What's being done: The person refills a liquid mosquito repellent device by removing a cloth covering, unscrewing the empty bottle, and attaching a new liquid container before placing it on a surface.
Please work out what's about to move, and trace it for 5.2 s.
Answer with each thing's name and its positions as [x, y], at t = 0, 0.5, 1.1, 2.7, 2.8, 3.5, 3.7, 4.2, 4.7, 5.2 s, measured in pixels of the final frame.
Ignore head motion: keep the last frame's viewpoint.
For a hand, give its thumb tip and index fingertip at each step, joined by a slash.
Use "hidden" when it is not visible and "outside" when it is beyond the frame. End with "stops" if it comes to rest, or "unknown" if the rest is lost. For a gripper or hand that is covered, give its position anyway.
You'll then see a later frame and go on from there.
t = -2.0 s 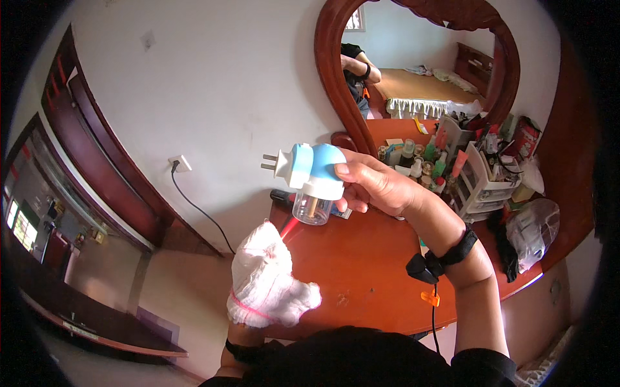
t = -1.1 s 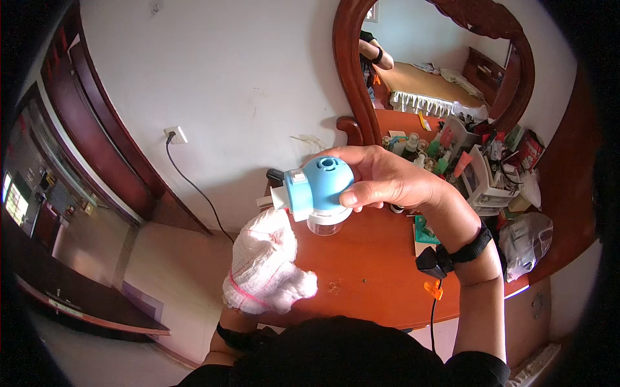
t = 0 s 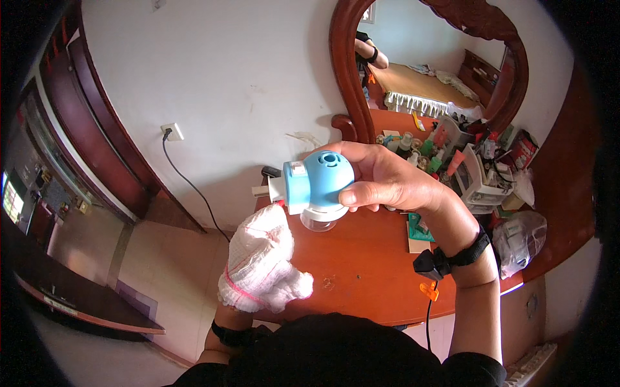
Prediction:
blue and white mosquito repellent device: [321, 187] [328, 176] [325, 184] [311, 198] [312, 199] [321, 210] [319, 220] [317, 259] [322, 261] [325, 255]
left hand: [302, 265]/[287, 216] [313, 263]/[288, 239] [312, 254]/[288, 242] [307, 235]/[305, 224] [304, 235]/[302, 224] unknown
right hand: [336, 204]/[308, 162] [351, 156]/[325, 175] [346, 164]/[329, 190] [333, 195]/[302, 187] [334, 194]/[302, 186] [342, 201]/[302, 191] [335, 206]/[304, 198] [337, 282]/[300, 233] [343, 275]/[304, 237] [345, 267]/[309, 245]

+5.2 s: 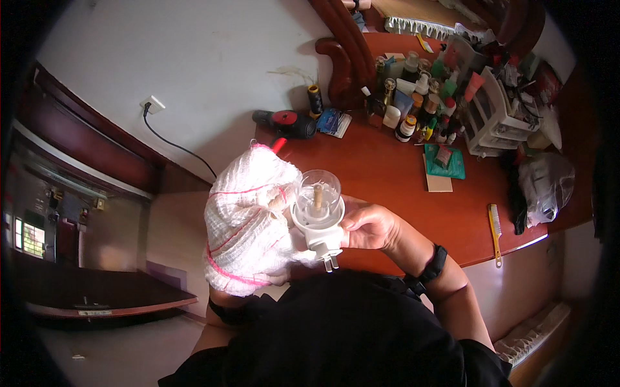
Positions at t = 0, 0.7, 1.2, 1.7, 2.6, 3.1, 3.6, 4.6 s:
blue and white mosquito repellent device: [319, 213] [324, 224] [318, 208] [318, 178] [326, 175] [322, 181] [316, 189] hidden
right hand: [343, 228]/[301, 200] [347, 242]/[295, 195] [347, 238]/[296, 176] [341, 209]/[302, 141] [331, 209]/[319, 143] [329, 210]/[328, 146] [313, 236]/[317, 159] [323, 186]/[311, 145]

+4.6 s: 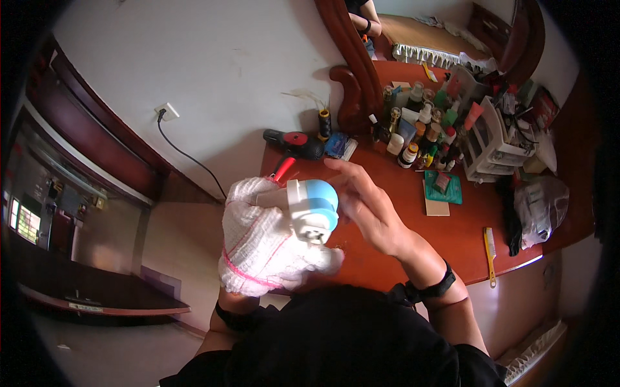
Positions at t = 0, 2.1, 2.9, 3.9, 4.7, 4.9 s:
blue and white mosquito repellent device: hidden [333, 206] [343, 231] [350, 209] [355, 204] [362, 193]
right hand: [334, 202]/[326, 165] [347, 182]/[320, 187] [354, 184]/[324, 223] [361, 189]/[338, 214] [363, 187]/[346, 184] [367, 170]/[349, 172]

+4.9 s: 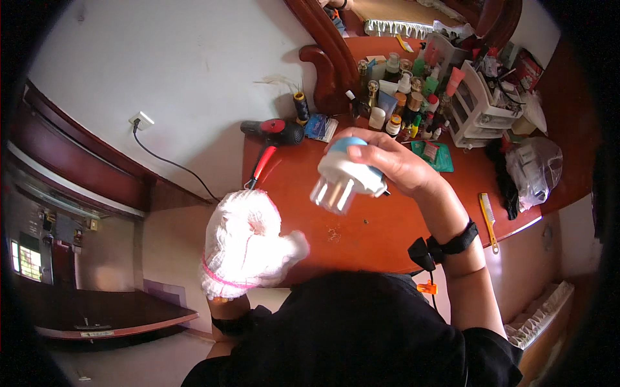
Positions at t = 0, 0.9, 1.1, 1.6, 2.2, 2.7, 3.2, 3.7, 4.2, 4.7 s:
blue and white mosquito repellent device: [347, 172] [342, 188] [341, 187] [340, 183] [338, 191] [330, 168] [318, 113] [334, 198] [292, 164] [296, 172]
white cloth with pink stripes: [247, 244] [248, 245] [249, 244] [249, 244] [249, 245] [248, 245] [247, 246] [246, 249] [260, 245] [270, 249]
left hand: [295, 235]/[264, 232] [295, 236]/[273, 230] [304, 242]/[267, 239] [302, 241]/[283, 223] [301, 247]/[282, 244] [313, 253]/[290, 224] [317, 261]/[271, 241] [303, 257]/[275, 237] [327, 253]/[308, 204] [325, 255]/[325, 226]
right hand: [348, 147]/[330, 151] [361, 171]/[323, 156] [366, 174]/[325, 157] [364, 184]/[324, 149] [357, 210]/[321, 157] [345, 190]/[309, 136] [338, 126]/[283, 75] [328, 198]/[265, 114] [298, 176]/[270, 122] [288, 196]/[263, 142]

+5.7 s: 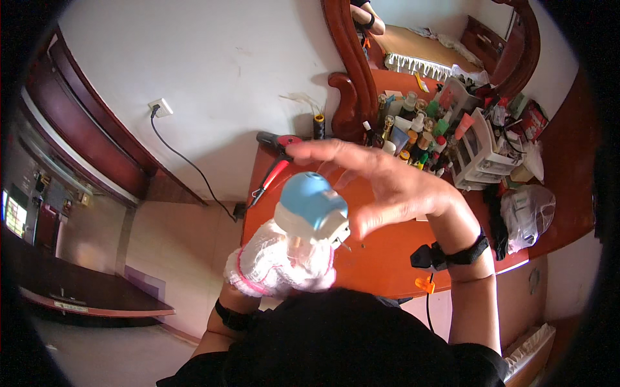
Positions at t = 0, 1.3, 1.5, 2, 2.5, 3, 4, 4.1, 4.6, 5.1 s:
blue and white mosquito repellent device: [311, 215] [300, 197] [298, 196] [296, 195] [306, 191] [300, 180] [303, 190] [304, 189] [287, 173] [274, 169]
white cloth with pink stripes: [274, 263] [274, 252] [273, 252] [273, 252] [282, 250] [279, 248] [267, 248] [267, 248] [252, 243] [242, 242]
left hand: [330, 260]/[329, 230] [323, 252]/[321, 220] [324, 251]/[317, 213] [316, 242]/[318, 210] [332, 246]/[330, 212] [348, 257]/[314, 218] [313, 238]/[314, 206] [311, 236]/[313, 205] [301, 228]/[301, 198] [299, 238]/[292, 203]
right hand: [356, 238]/[295, 155] [313, 230]/[326, 200] [309, 231]/[327, 198] [303, 230]/[328, 193] [308, 219]/[345, 202] [307, 201]/[337, 170] [320, 213]/[345, 190] [321, 213]/[346, 191] [319, 192]/[330, 147] [323, 174]/[306, 135]

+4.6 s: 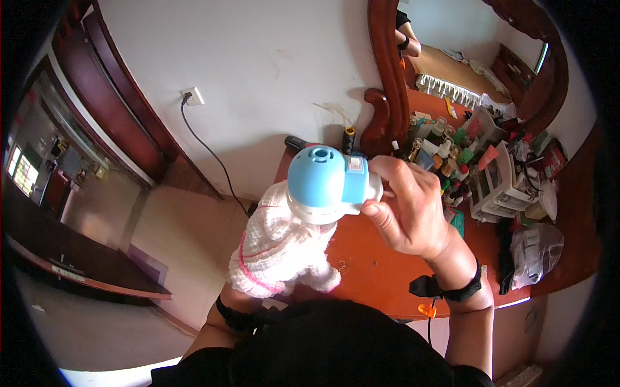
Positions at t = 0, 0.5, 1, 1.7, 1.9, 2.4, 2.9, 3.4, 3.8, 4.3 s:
blue and white mosquito repellent device: [325, 184] [318, 179] [326, 165] [347, 155] [345, 160] [347, 167] [352, 172] [346, 178] [340, 175] [352, 174]
white cloth with pink stripes: [278, 246] [269, 243] [270, 236] [273, 232] [273, 233] [275, 233] [278, 234] [278, 238] stops
left hand: [329, 238]/[332, 209] [326, 248]/[324, 214] [331, 243]/[319, 202] [331, 255]/[316, 205] [329, 251]/[314, 209] [335, 253]/[328, 202] [336, 247]/[332, 208] [333, 238]/[330, 210] [338, 254]/[332, 213] [345, 256]/[333, 210]
right hand: [356, 207]/[371, 166] [365, 191]/[353, 151] [375, 158]/[358, 137] [394, 132]/[369, 143] [391, 134]/[368, 147] [390, 142]/[368, 153] [394, 153]/[374, 152] [386, 166]/[370, 147] [380, 154]/[365, 138] [389, 157]/[372, 141]

